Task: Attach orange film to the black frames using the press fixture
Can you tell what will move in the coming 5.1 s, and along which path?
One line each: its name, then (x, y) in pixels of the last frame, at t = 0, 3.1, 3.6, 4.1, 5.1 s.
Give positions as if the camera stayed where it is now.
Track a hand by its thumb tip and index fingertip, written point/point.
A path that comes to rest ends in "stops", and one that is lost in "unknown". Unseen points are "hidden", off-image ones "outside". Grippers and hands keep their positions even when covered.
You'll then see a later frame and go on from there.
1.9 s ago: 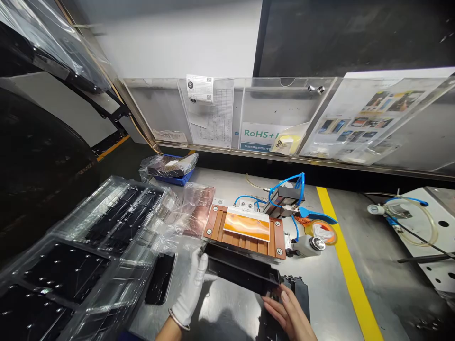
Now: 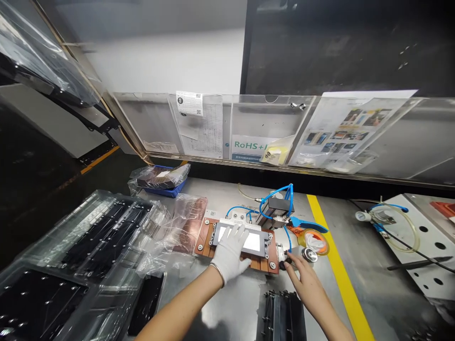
orange translucent film: hidden hidden hidden (288, 335) (248, 327)
black plastic frame: (242, 239) outside outside (183, 312) (183, 312)
left hand: (251, 263)/(250, 231) (222, 293)/(227, 330) (235, 303)/(241, 339) (213, 273)/(199, 282) (248, 293)/(243, 296)
right hand: (285, 263)/(285, 255) outside unknown

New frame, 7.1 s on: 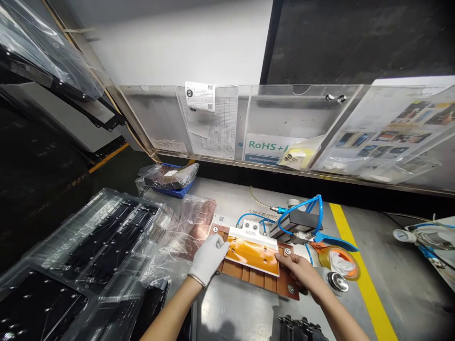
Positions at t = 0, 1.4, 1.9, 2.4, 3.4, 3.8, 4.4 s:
black plastic frame: (186, 327) hidden (253, 266) (254, 256) (253, 287) outside outside

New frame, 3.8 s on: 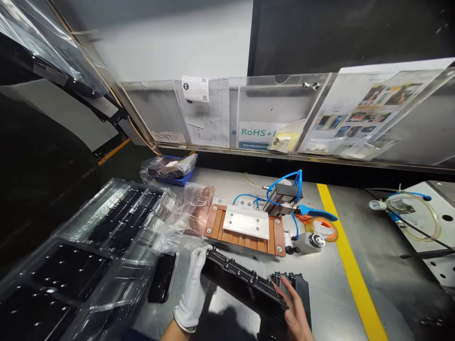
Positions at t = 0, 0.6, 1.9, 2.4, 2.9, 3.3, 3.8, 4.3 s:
black plastic frame: (245, 281) (247, 286) (236, 289) (237, 295) (241, 298) outside (231, 315) (233, 317)
left hand: (202, 271)/(207, 250) (221, 283)/(229, 278) (242, 295)/(243, 291) (213, 298)/(216, 296) (216, 319)/(203, 323) (241, 302)/(242, 309) (230, 285)/(237, 285) (238, 296)/(244, 284)
right hand: (287, 306)/(277, 281) (273, 305)/(266, 286) (262, 301)/(253, 291) (264, 308)/(255, 297) (261, 306)/(255, 293) (258, 338)/(243, 292) (250, 280)/(247, 280) (254, 291)/(250, 293)

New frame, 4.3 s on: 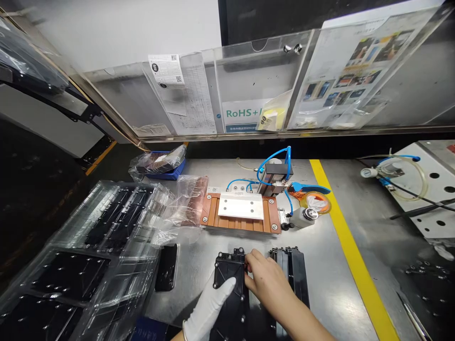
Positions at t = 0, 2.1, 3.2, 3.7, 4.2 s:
black plastic frame: (230, 296) (217, 319) (231, 295) (228, 294) (224, 294)
left hand: (234, 276)/(241, 265) (227, 282)/(236, 314) (251, 306)/(268, 301) (241, 297)/(253, 289) (250, 305)/(259, 285)
right hand: (251, 269)/(247, 272) (247, 283)/(234, 272) (267, 304)/(258, 278) (259, 304)/(255, 279) (259, 306)/(253, 280)

